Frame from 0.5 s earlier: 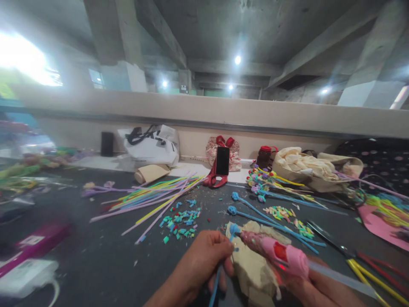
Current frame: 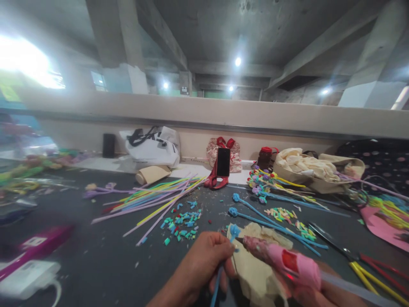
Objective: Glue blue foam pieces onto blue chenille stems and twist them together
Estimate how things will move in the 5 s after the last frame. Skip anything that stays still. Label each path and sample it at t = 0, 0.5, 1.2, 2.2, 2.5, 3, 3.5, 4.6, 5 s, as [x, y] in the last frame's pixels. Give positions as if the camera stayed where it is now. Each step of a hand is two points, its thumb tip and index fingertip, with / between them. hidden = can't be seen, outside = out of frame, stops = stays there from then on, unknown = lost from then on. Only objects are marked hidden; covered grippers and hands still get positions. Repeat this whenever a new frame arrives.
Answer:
blue chenille stem with knotted flower head: [222, 264] [223, 259] [227, 263] [227, 278] [226, 280] [226, 268] [220, 242] [216, 244] [224, 254]
small blue foam piece: [236, 250] [238, 241] [242, 249] [247, 255] [246, 255] hidden hidden hidden hidden
left hand: [235, 248]/[235, 269] [232, 239]/[233, 254] [241, 245]/[237, 276] [242, 266]/[242, 286] [242, 267]/[242, 284] [240, 252]/[240, 267] [222, 225]/[231, 228] [220, 225]/[222, 231] [237, 240]/[230, 253]

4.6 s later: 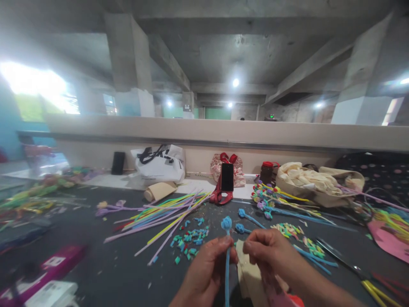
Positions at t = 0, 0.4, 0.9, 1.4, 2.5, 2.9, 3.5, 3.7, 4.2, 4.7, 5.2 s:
blue chenille stem with knotted flower head: [228, 259] [236, 269] [248, 276] [246, 277] [252, 277] [252, 274] [250, 268] [247, 268] [242, 269] [237, 270] [240, 264]
left hand: [230, 240]/[232, 247] [248, 254]/[242, 268] [260, 271]/[252, 282] [255, 275]/[249, 292] [255, 279]/[249, 293] [255, 272]/[249, 288] [253, 268]/[248, 282] [248, 257]/[250, 284] unknown
right hand: [244, 247]/[249, 260] [254, 249]/[243, 224] [261, 269]/[248, 255] [266, 284]/[246, 247] [265, 265]/[254, 254] [276, 251]/[257, 250] [275, 225]/[276, 238] [268, 241]/[275, 254] [277, 246]/[262, 243] [281, 237]/[269, 237] [286, 219]/[276, 214]

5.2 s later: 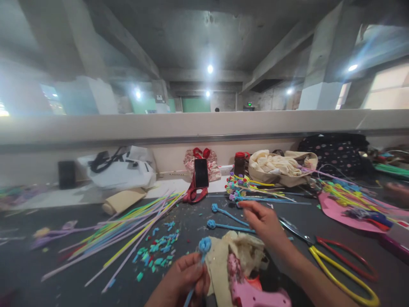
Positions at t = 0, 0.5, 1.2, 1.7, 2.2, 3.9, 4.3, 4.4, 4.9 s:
blue chenille stem with knotted flower head: [197, 274] [190, 274] [180, 275] [175, 277] [176, 277] hidden hidden [188, 262] [186, 267]
right hand: [248, 212]/[240, 209] [245, 218]/[238, 222] [236, 229]/[236, 233] [236, 230]/[237, 237] [235, 234]/[231, 236] [165, 247]/[166, 250] [166, 246]/[168, 250] [167, 247]/[167, 252] [169, 242]/[170, 241]

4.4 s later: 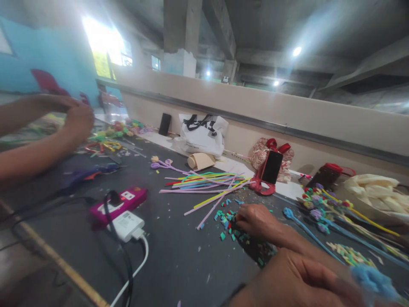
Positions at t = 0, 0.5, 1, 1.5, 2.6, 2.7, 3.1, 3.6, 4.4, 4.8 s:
blue chenille stem with knotted flower head: [371, 286] [345, 283] [283, 262] [295, 277] [323, 296] [326, 300] [318, 299] outside [312, 291] [306, 274]
small blue foam piece: hidden [255, 219] [296, 233] [315, 251] [340, 268] [343, 270] [327, 260] [326, 297] [325, 267] [316, 253]
left hand: outside [350, 297]/[356, 299] [291, 230]/[287, 236] [307, 249]/[301, 255] [339, 270]/[334, 279] [341, 274]/[335, 282] [330, 264]/[327, 277] [327, 297]/[320, 296] [326, 265]/[329, 287] [312, 253]/[315, 264]
right hand: [243, 222]/[240, 225] [259, 222]/[258, 221] [303, 237]/[299, 236] [324, 253]/[320, 259] [356, 274]/[349, 277] [357, 278]/[350, 281] [365, 275]/[355, 288] outside outside outside/[375, 276]

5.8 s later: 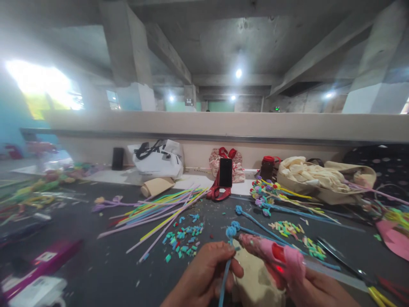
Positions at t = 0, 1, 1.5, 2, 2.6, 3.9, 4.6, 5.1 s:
pink hot glue gun: [282, 252] [275, 257] [280, 255] [284, 253] [262, 298] stops
blue chenille stem with knotted flower head: [228, 266] [228, 265] [228, 265] [224, 263] [235, 278] [238, 292] outside [237, 306]
small blue foam piece: [237, 249] [238, 250] [237, 250] [235, 246] [247, 262] [262, 262] hidden hidden
left hand: [235, 249]/[236, 264] [236, 249]/[238, 268] [236, 247]/[238, 271] [234, 244]/[234, 263] [245, 259]/[250, 285] [251, 283]/outside [251, 302]/outside [249, 299]/outside

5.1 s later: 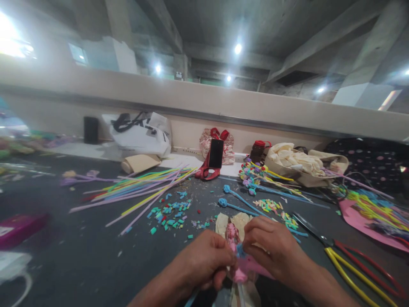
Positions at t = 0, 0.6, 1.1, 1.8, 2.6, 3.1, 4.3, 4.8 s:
blue chenille stem with knotted flower head: [220, 269] [223, 265] [221, 246] [217, 244] [213, 226] [207, 222] [226, 238] [227, 236]
left hand: [232, 262]/[238, 279] [235, 258]/[239, 272] [232, 232]/[235, 248] [228, 229]/[232, 240] [210, 227]/[221, 239] [205, 220]/[218, 233] [232, 214]/[233, 220] [233, 210]/[231, 215]
right hand: [246, 247]/[247, 255] [258, 236]/[244, 232] [256, 233]/[258, 241] [253, 237]/[254, 246] [195, 194]/[194, 199] [180, 191]/[178, 193] [234, 215]/[236, 220] [239, 213]/[236, 207]

